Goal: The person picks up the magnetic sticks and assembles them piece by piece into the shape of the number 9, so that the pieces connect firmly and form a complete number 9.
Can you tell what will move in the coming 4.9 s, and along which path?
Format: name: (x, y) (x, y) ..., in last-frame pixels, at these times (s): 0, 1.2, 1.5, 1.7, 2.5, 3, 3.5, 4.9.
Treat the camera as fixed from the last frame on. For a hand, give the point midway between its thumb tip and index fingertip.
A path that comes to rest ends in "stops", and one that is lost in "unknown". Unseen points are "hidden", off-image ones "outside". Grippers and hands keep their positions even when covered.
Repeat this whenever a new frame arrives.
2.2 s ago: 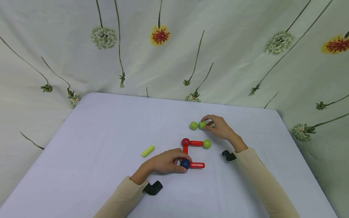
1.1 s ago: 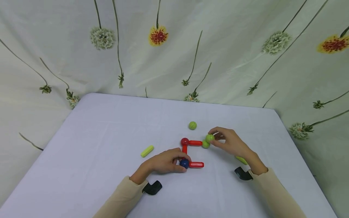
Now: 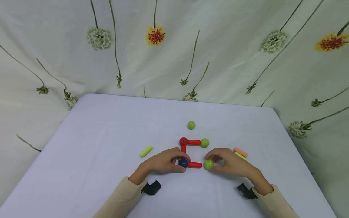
peach magnetic stick: (240, 152) (240, 152) (240, 152) (240, 152) (240, 151) (238, 149) (238, 146) (209, 150)
right hand: (201, 164) (204, 162) (211, 157) (218, 152) (232, 150) (229, 149) (228, 145) (200, 147)

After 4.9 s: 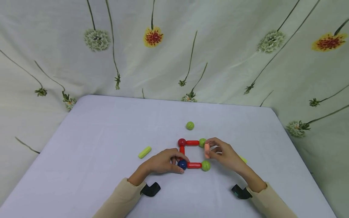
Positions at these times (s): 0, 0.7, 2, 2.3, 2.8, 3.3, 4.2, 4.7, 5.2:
yellow-green magnetic stick: (243, 160) (243, 160) (243, 160) (243, 160) (243, 160) (241, 158) (238, 156) (237, 156) (231, 161)
right hand: (198, 148) (198, 145) (197, 146) (197, 146) (197, 146) (203, 146) (225, 154) (226, 156) (220, 158)

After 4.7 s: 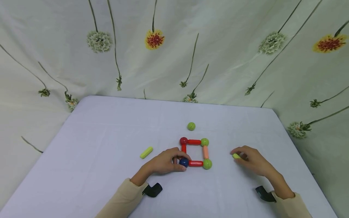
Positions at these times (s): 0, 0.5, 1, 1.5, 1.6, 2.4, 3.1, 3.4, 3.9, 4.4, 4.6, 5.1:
yellow-green magnetic stick: (237, 157) (232, 161) (223, 166) (217, 172) (216, 173) (213, 177) (211, 175) stops
right hand: (226, 156) (221, 158) (212, 163) (206, 168) (206, 169) (203, 172) (203, 168) (201, 166) (200, 166) (199, 165) (199, 165) (201, 149)

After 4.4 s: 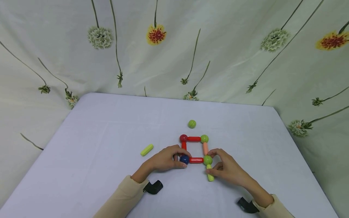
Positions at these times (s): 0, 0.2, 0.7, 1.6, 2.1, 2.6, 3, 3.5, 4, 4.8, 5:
green magnetic ball: (208, 160) (208, 160) (208, 160) (208, 160) (208, 160) (208, 160) (208, 160) (207, 156) (205, 151) stops
green magnetic ball: (192, 124) (192, 124) (192, 124) (192, 124) (192, 124) (194, 124) (202, 123) (213, 140) (214, 158) (213, 172) (211, 173)
peach magnetic stick: (206, 148) (206, 148) (206, 148) (206, 148) (206, 148) (206, 148) (206, 148) (206, 145) (204, 141) stops
yellow-green magnetic stick: (210, 173) (210, 173) (210, 172) (210, 172) (210, 172) (210, 172) (210, 172) (209, 168) (208, 163) (207, 160) (207, 160)
red magnetic stick frame with colored balls: (193, 150) (193, 150) (193, 150) (193, 150) (193, 150) (193, 150) (193, 148) (193, 146) (192, 141) stops
left hand: (182, 162) (182, 162) (182, 162) (181, 161) (181, 162) (181, 161) (181, 161) (181, 157) (181, 152) stops
right hand: (199, 163) (200, 163) (202, 146) (186, 123) (184, 125) (186, 125) (192, 125) (203, 141) (205, 158) (203, 172) (202, 173)

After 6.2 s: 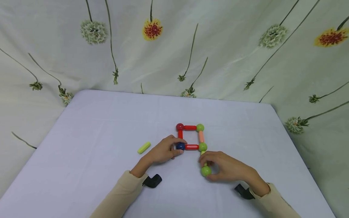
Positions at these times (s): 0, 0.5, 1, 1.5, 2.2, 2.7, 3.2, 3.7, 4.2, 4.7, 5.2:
left hand: (178, 148) (178, 148) (178, 148) (178, 148) (178, 148) (177, 146) (176, 143) (169, 141) (156, 143) (143, 146) (140, 146)
right hand: (197, 172) (195, 172) (193, 172) (194, 173) (197, 174) (196, 171) (194, 163) (194, 145) stops

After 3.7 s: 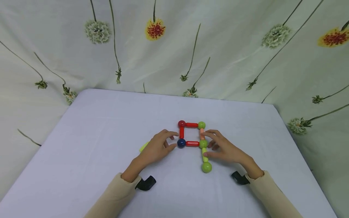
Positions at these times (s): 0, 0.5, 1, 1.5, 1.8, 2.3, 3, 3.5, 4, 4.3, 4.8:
yellow-green magnetic stick: (144, 147) (144, 147) (144, 147) (147, 145) (148, 145) (148, 144) (162, 148) (177, 155) (190, 162) (193, 163) (197, 165)
left hand: (171, 140) (158, 141) (145, 145) (142, 145) (142, 145) (142, 144) (155, 148) (171, 155) (183, 160) (187, 163) (190, 165)

